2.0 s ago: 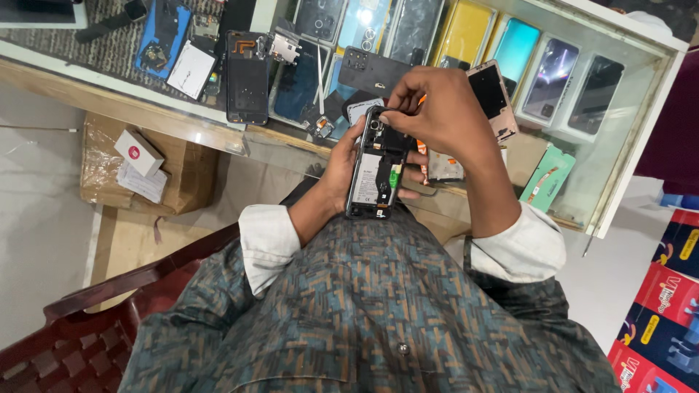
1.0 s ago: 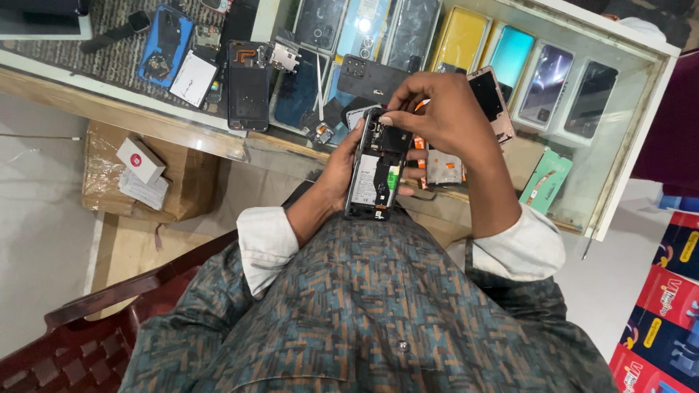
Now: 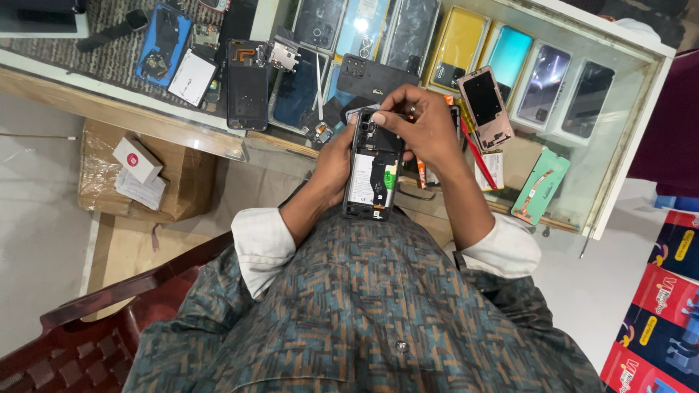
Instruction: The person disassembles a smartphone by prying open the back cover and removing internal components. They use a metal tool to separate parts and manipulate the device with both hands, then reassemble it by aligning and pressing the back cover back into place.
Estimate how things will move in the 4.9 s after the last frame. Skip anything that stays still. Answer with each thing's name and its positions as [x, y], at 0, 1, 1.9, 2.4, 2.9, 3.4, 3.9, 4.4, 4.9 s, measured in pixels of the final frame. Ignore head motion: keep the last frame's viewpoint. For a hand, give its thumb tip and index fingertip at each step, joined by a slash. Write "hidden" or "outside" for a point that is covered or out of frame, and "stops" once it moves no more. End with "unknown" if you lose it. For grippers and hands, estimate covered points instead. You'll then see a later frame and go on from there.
black plastic phone midframe: [378, 151] [379, 149] [378, 148] [371, 149] [369, 149] [371, 150] [373, 150] [369, 149] [363, 145]
left hand: [354, 115]/[382, 124] [351, 109]/[379, 122] [348, 104]/[392, 108] [346, 103]/[387, 108] [345, 103]/[394, 106] [352, 106]/[396, 110] [353, 106]/[397, 109] [348, 102]/[394, 106] [343, 98]/[391, 102]
right hand: [378, 117]/[385, 114] [376, 116]/[383, 112] [413, 104]/[391, 107] [402, 125]/[398, 123] [400, 126]/[397, 122] [402, 125]/[398, 122] [401, 126]/[404, 129] [399, 120]/[395, 122] [398, 113]/[398, 116]

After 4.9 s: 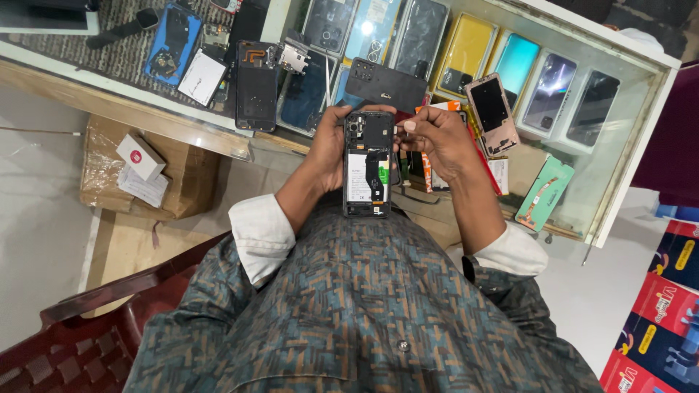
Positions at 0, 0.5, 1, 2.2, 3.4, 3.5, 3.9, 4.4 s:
opened smartphone with exposed battery: [368, 164] [361, 162] [334, 158] [367, 146] [366, 152] [366, 153] [364, 162] [375, 167]
black plastic phone midframe: [369, 148] [362, 147] [330, 144] [365, 131] [422, 134] [434, 129] [438, 94] [426, 95]
left hand: [351, 101]/[398, 106] [345, 98]/[396, 106] [301, 102]/[353, 98] [323, 91]/[377, 93] [320, 97]/[382, 95] [316, 96]/[381, 94] [320, 102]/[389, 108] [378, 172]/[401, 134]
right hand: [405, 118]/[405, 120] [405, 116]/[410, 119] [404, 137]/[410, 142] [393, 161]/[398, 143] [446, 169]/[423, 137] [461, 160]/[430, 133] [450, 117]/[431, 96] [441, 119]/[458, 99]

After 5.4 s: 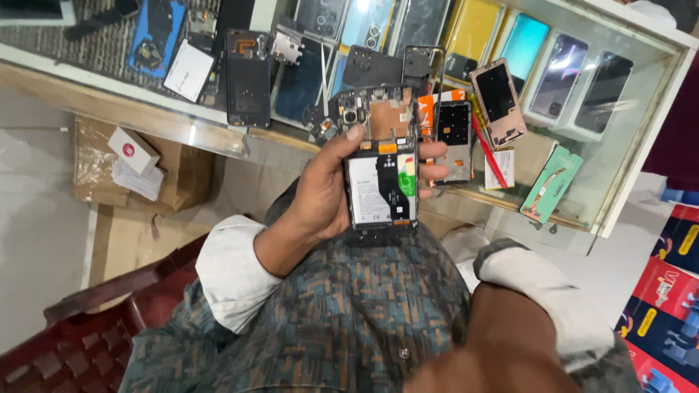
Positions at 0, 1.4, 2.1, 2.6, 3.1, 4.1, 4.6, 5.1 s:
opened smartphone with exposed battery: [379, 164] [407, 169] [411, 178] [409, 175] [409, 182] [406, 183] [408, 184] [400, 173]
left hand: [355, 121]/[431, 143] [357, 127]/[428, 129] [377, 155]/[429, 132] [358, 131]/[432, 139] [401, 186]/[424, 145] [397, 210]/[420, 119] [400, 177]/[419, 160] [383, 151]/[414, 149]

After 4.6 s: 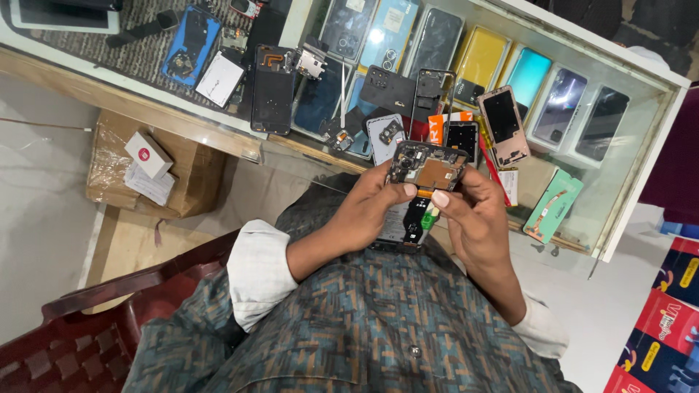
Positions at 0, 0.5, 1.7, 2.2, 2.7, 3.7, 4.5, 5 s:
opened smartphone with exposed battery: [417, 194] [409, 184] [408, 207] [410, 213] [415, 212] [423, 211] stops
left hand: [410, 187]/[428, 173] [395, 161]/[424, 163] [410, 179]/[416, 173] [418, 184]/[420, 180] [433, 185]/[429, 182] [446, 185]/[434, 183] stops
right hand: [439, 195]/[434, 169] [433, 178]/[430, 154] [414, 217]/[380, 202] [432, 212]/[397, 183] [435, 212]/[402, 185] [447, 212]/[411, 178] [449, 214]/[409, 180] [443, 213]/[405, 182]

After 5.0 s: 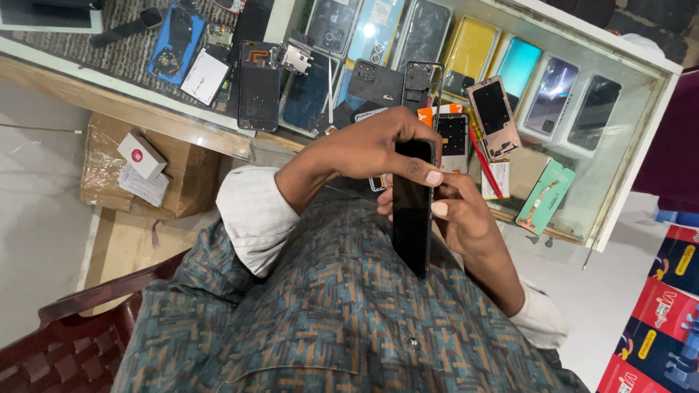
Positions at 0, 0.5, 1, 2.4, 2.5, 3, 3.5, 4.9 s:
opened smartphone with exposed battery: [413, 207] [411, 207] [408, 204] [406, 197] [406, 198] [405, 206] [407, 208] [394, 197]
left hand: [436, 182]/[422, 180] [435, 180]/[423, 179] [429, 177]/[419, 177] [430, 169]/[421, 166] [430, 169]/[423, 167] [430, 174]/[420, 177] [433, 179]/[421, 181] [417, 167]/[412, 169]
right hand: [432, 207]/[394, 177] [431, 206]/[393, 175] [431, 201]/[391, 175] [429, 195]/[388, 165] [425, 197]/[389, 165] [426, 202]/[388, 171] [431, 206]/[389, 175] [419, 194]/[380, 162]

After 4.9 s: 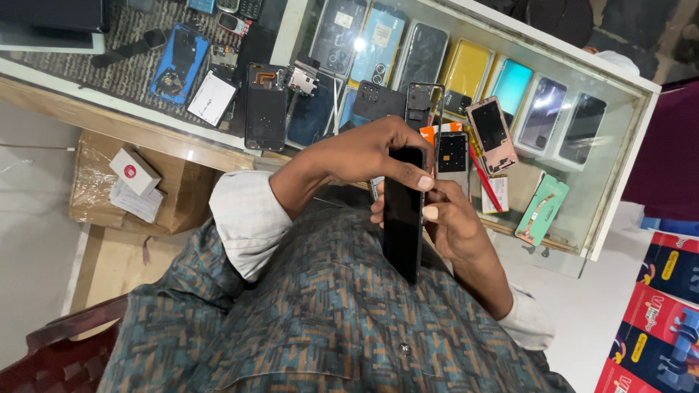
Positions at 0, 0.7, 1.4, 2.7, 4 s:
opened smartphone with exposed battery: [403, 215] [382, 211] [363, 211] [416, 212] [430, 217]
left hand: [426, 186]/[420, 187] [405, 183]/[399, 183] [384, 180]/[375, 182] [440, 185]/[429, 184] [454, 191]/[444, 187]
right hand: [428, 212]/[387, 180] [406, 212]/[369, 183] [385, 209]/[350, 180] [440, 208]/[398, 177] [455, 216]/[409, 186]

